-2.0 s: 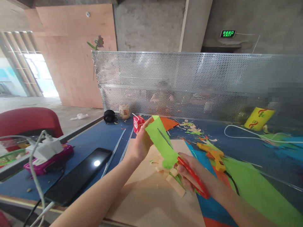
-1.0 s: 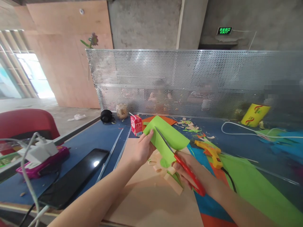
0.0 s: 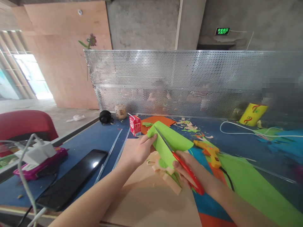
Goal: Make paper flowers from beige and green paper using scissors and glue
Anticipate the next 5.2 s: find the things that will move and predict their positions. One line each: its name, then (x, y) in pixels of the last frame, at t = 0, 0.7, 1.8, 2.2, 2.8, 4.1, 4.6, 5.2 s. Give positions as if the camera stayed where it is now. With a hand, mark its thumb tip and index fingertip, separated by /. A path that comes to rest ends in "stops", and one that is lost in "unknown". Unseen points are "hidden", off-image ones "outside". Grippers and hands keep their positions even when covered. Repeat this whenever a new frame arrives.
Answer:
red and yellow scissors: (178, 160) (178, 159) (201, 142) (197, 137) (196, 137) (186, 144) (186, 147) (189, 148)
narrow green paper strip: (162, 148) (164, 151) (145, 135) (143, 133) (141, 129) (158, 148) (163, 156) (152, 134)
wide green paper piece: (176, 137) (177, 138) (166, 144) (169, 143) (162, 122) (140, 129) stops
left hand: (158, 134)/(162, 133) (162, 139)/(168, 138) (153, 139)/(150, 140) (161, 158)/(161, 142) (148, 131)/(148, 129) (162, 138)/(163, 139) (173, 151)/(172, 152) (152, 133)/(149, 140)
right hand: (166, 162)/(176, 165) (167, 161)/(175, 163) (203, 140)/(189, 145) (193, 133)/(190, 137) (192, 133)/(190, 138) (176, 148)/(182, 143) (176, 148)/(182, 143) (180, 150)/(185, 147)

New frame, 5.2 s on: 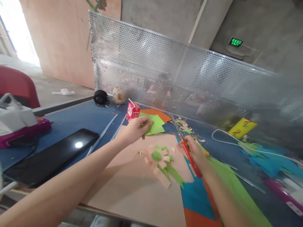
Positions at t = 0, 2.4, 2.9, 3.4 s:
red and yellow scissors: (185, 147) (183, 156) stops
narrow green paper strip: (152, 125) (162, 131) stops
right hand: (176, 147)/(182, 145) (168, 153)/(175, 154) unknown

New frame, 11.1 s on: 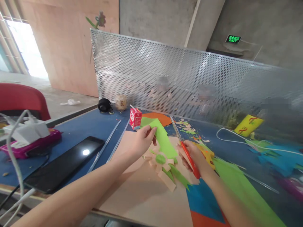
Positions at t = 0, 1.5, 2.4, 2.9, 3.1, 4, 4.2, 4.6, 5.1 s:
red and yellow scissors: (184, 147) (190, 150) (183, 152) stops
narrow green paper strip: (163, 140) (166, 137) (145, 117) (148, 117) stops
left hand: (157, 128)/(154, 138) (170, 144)/(166, 148) (151, 122)/(148, 126) (153, 125)/(149, 131) stops
right hand: (176, 143)/(181, 149) (175, 152)/(183, 148) (173, 154)/(183, 155) (173, 156)/(182, 156) (172, 157)/(181, 156) stops

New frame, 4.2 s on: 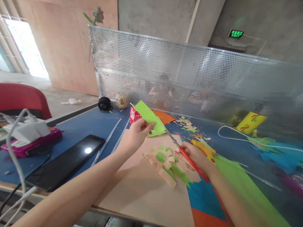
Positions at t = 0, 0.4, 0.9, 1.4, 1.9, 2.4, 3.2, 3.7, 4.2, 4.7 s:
narrow green paper strip: (149, 115) (149, 116) (149, 116) (151, 117) (152, 118) (153, 120) (153, 121) (156, 124) (156, 124) (158, 126)
left hand: (154, 124)/(150, 130) (154, 124)/(150, 130) (154, 124)/(150, 130) (157, 126)/(152, 132) (156, 125)/(152, 131) (157, 126)/(153, 134) (158, 126)/(153, 136) (160, 129)/(154, 138) (159, 128)/(154, 134) (156, 127)/(154, 134)
right hand: (172, 153)/(182, 154) (172, 154)/(182, 155) (171, 154)/(182, 155) (171, 152)/(181, 154) (170, 155)/(181, 155) (171, 152)/(182, 155) (170, 152)/(181, 155) (169, 151)/(180, 155) (173, 146)/(182, 157) unknown

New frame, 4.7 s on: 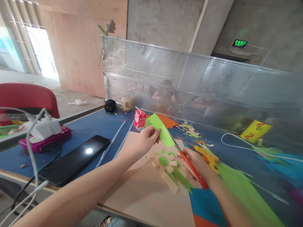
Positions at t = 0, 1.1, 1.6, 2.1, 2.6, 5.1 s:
narrow green paper strip: (162, 130) (163, 132) (164, 134) (165, 135) (167, 137) (167, 139)
left hand: (161, 130)/(158, 137) (163, 133)/(158, 139) (161, 130)/(158, 138) (161, 132)/(159, 141) (164, 135)/(161, 145) (164, 131)/(161, 142)

